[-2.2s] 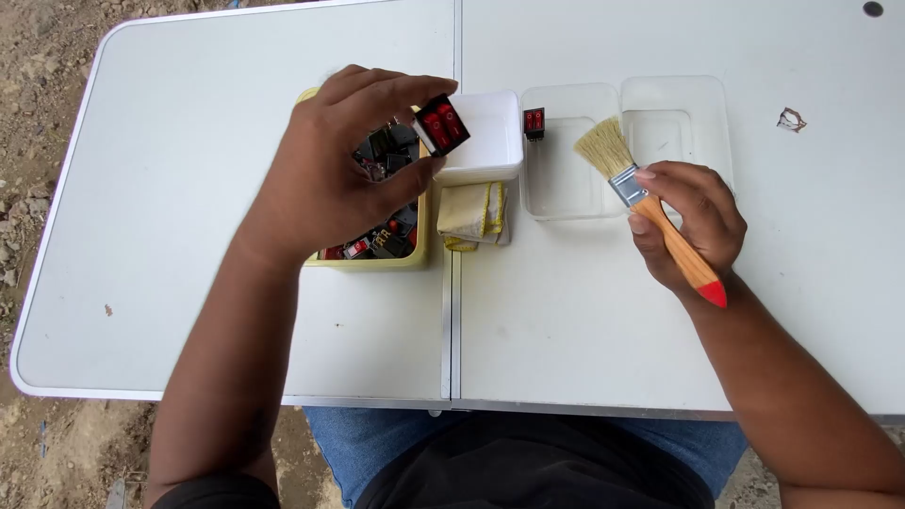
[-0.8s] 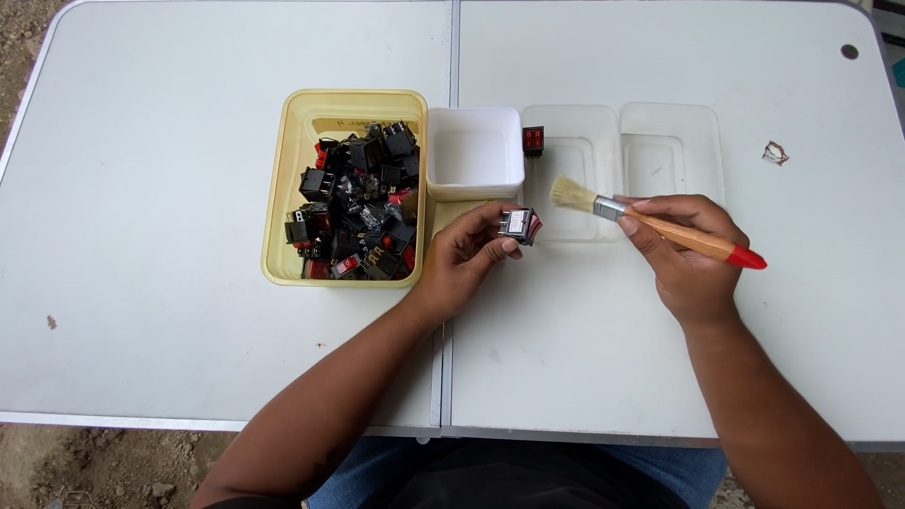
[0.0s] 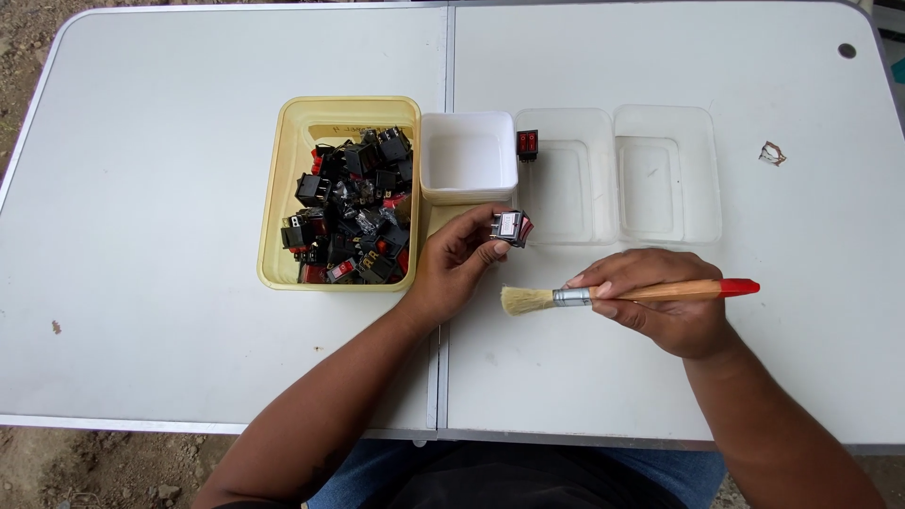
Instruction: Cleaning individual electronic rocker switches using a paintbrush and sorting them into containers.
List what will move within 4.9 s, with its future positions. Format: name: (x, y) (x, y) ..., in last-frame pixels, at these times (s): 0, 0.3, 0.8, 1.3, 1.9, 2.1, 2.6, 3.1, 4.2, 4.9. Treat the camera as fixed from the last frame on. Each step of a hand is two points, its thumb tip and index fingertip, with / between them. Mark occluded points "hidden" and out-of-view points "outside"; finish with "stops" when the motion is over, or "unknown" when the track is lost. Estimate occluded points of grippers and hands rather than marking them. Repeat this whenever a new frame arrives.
wooden paintbrush with red tip: (629, 294) (646, 249) (643, 299) (624, 313) (629, 303) (664, 239) (667, 243) (665, 240) (666, 233) (681, 229)
left hand: (509, 240)/(509, 205) (509, 251)/(515, 218) (503, 244)/(508, 213) (508, 242)/(510, 209) (511, 248)/(518, 222) (513, 250)/(524, 227) (512, 252)/(523, 227) (510, 252)/(521, 224) stops
right hand: (594, 306)/(597, 298) (617, 252)/(622, 240) (613, 302)/(617, 293) (584, 320)/(587, 314) (594, 305)/(599, 298) (630, 228)/(640, 223) (631, 233)/(640, 224) (630, 231)/(636, 225) (631, 225)/(640, 221) (648, 217)/(655, 209)

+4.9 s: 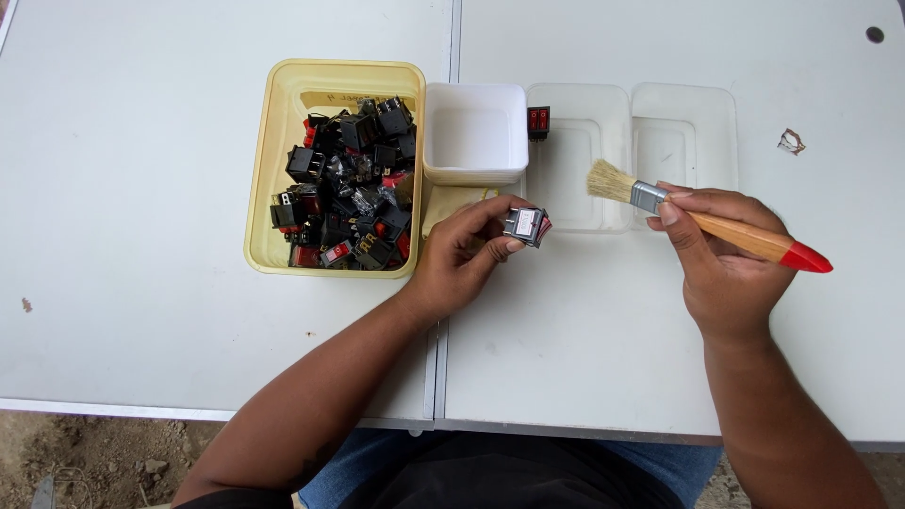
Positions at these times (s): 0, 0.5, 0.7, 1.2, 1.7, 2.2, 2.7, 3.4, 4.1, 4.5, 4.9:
wooden paintbrush with red tip: (704, 222) (708, 212) (661, 278) (694, 233) (694, 225) (690, 226) (653, 295) (681, 235) (710, 215) (653, 287) (640, 339)
right hand: (669, 208)/(677, 198) (672, 197)/(681, 192) (620, 276)/(629, 269) (656, 221)/(666, 216) (654, 203)/(667, 203) (649, 212)/(664, 205) (616, 295)/(622, 289) (643, 220)/(653, 218) (675, 199)/(682, 194) (607, 291)/(620, 281) (602, 335)/(604, 328)

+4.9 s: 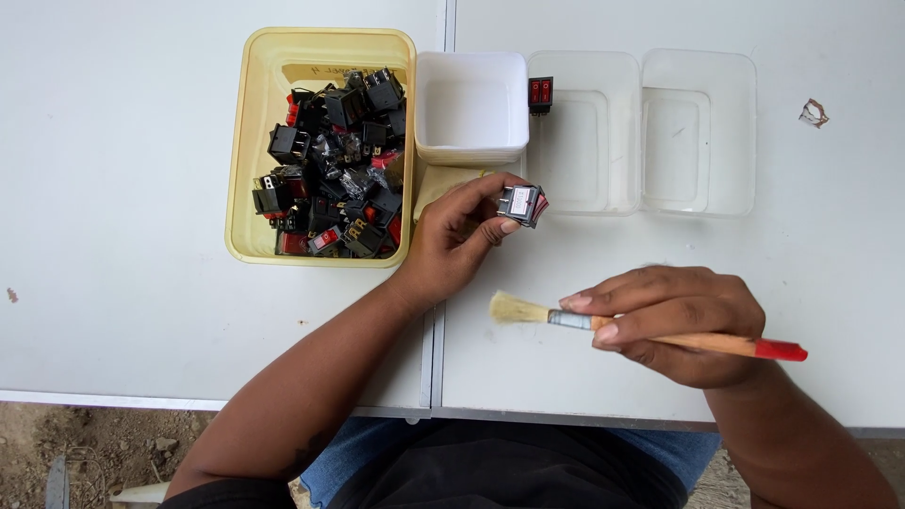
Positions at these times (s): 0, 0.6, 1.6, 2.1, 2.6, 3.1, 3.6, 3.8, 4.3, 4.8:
wooden paintbrush with red tip: (646, 332) (646, 327) (708, 204) (675, 230) (661, 292) (658, 298) (652, 262) (662, 278) (658, 305) (667, 248)
right hand: (605, 328)/(608, 321) (604, 338)/(606, 333) (670, 193)/(676, 188) (634, 226)/(638, 215) (619, 301)/(627, 293) (622, 309)/(625, 301) (605, 259)/(613, 252) (620, 284)/(632, 276) (624, 315)/(626, 304) (633, 248)/(632, 235)

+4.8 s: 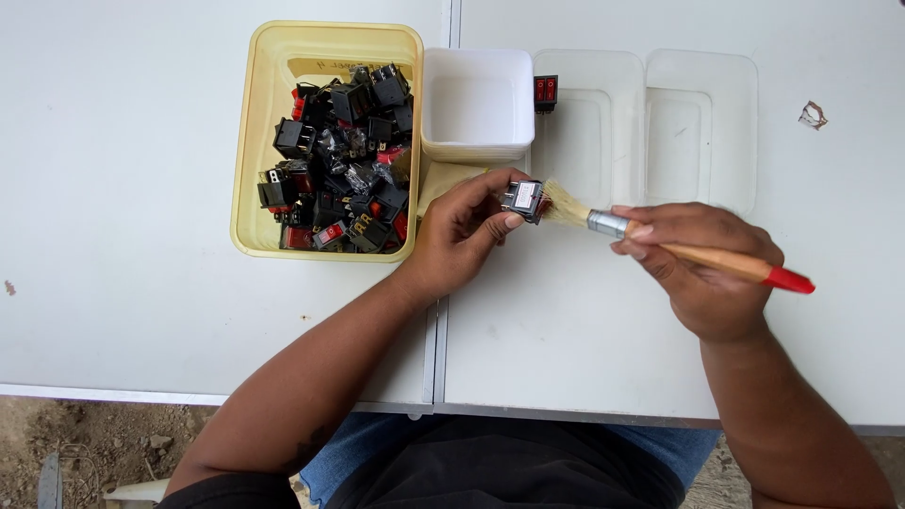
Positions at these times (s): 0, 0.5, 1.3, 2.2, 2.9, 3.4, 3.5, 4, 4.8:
wooden paintbrush with red tip: (672, 246) (703, 193) (676, 284) (677, 270) (687, 271) (686, 306) (688, 271) (683, 301) (675, 241)
left hand: (518, 216)/(525, 184) (518, 217)/(529, 188) (529, 237)/(524, 196) (525, 222)/(528, 188) stops
right hand: (638, 246)/(638, 233) (668, 183)/(677, 176) (635, 278)/(643, 275) (635, 278)/(643, 267) (648, 275)/(653, 263) (649, 317)/(650, 306) (646, 276)/(653, 265) (641, 314)/(646, 304) (630, 236)/(639, 227)

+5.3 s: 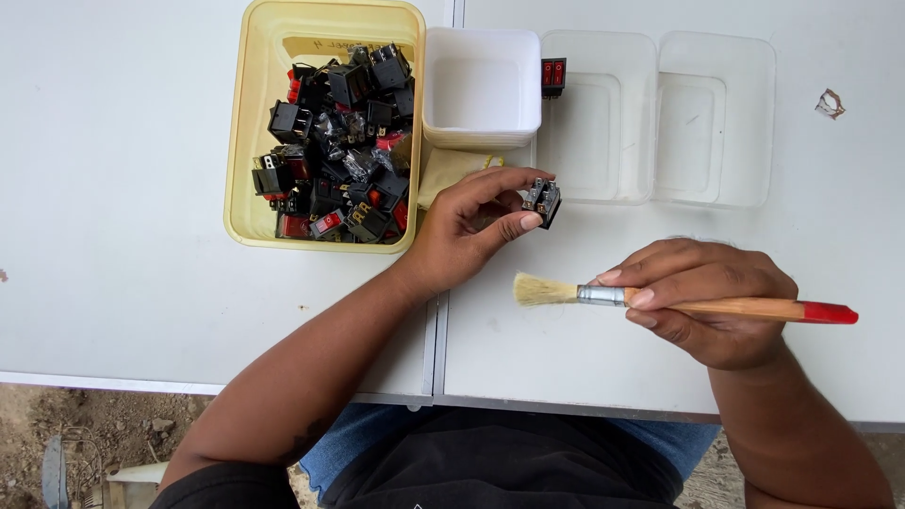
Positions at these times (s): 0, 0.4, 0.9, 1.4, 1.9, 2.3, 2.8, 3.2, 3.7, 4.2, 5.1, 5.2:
wooden paintbrush with red tip: (683, 303) (687, 234) (716, 191) (731, 181) (698, 229) (690, 262) (692, 226) (697, 211) (684, 293) (716, 176) (649, 149) (655, 136)
black rocker switch with red buttons: (542, 202) (540, 204) (543, 208) (543, 206) (541, 203) (539, 202) (537, 201) (542, 208) (533, 200) (618, 167) (596, 158) (615, 143)
left hand: (537, 219)/(547, 178) (534, 217)/(547, 178) (542, 226)/(551, 186) (538, 223)/(549, 183) (536, 218)/(547, 181) (533, 217)/(544, 180) (533, 217)/(542, 180) (535, 221)/(547, 187) (534, 224)/(533, 156) (545, 220)/(550, 198) (530, 221)/(551, 207) (530, 222)/(546, 208)
right hand: (632, 311)/(639, 300) (638, 228)/(649, 223) (675, 176)/(684, 175) (687, 162)/(698, 159) (646, 224)/(655, 215) (647, 264)/(649, 256) (650, 214)/(661, 208) (657, 201)/(666, 196) (642, 307)/(641, 295) (684, 161)/(691, 158) (592, 168)/(602, 140) (613, 151)/(624, 115)

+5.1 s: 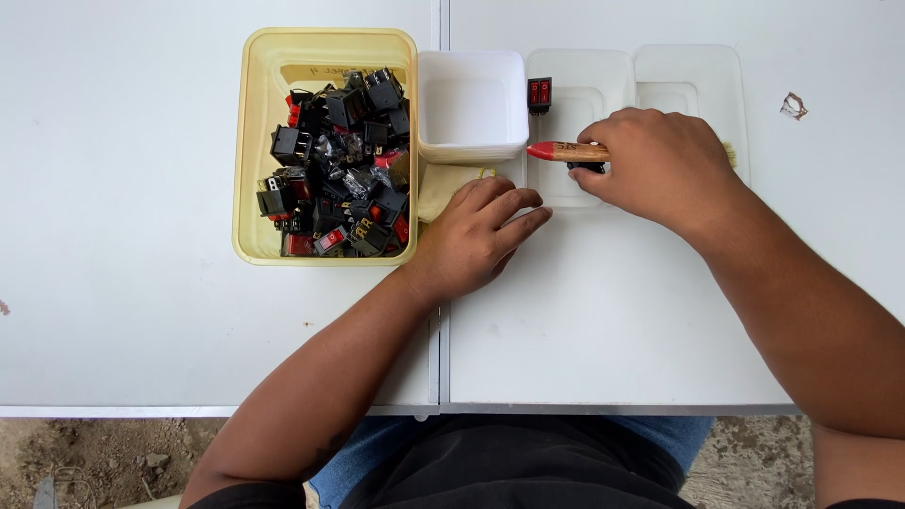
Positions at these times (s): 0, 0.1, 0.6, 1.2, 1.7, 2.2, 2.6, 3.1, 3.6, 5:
wooden paintbrush with red tip: (633, 153) (638, 141) (656, 253) (735, 252) (646, 274) (696, 241) (647, 271) (641, 274) (651, 281) (621, 272)
black rocker switch with red buttons: (585, 164) (603, 148) (575, 237) (544, 202) (532, 206) (529, 198) (528, 197) (527, 192) (539, 203) (527, 199)
left hand: (526, 226)/(545, 212) (526, 227)/(541, 213) (552, 260)/(565, 219) (533, 229)/(540, 200) (512, 203)/(536, 213) (508, 199)/(532, 211) (507, 202)/(524, 215) (511, 197)/(523, 213) (526, 195)/(529, 225) (519, 192)/(522, 217)
right hand: (582, 173)/(589, 147) (601, 156)/(609, 123) (582, 264)/(588, 216) (706, 212)/(687, 165) (596, 269)/(602, 240) (664, 219)/(663, 190) (603, 255)/(601, 229) (582, 260)/(570, 252) (617, 271)/(615, 240) (578, 256)/(557, 239)

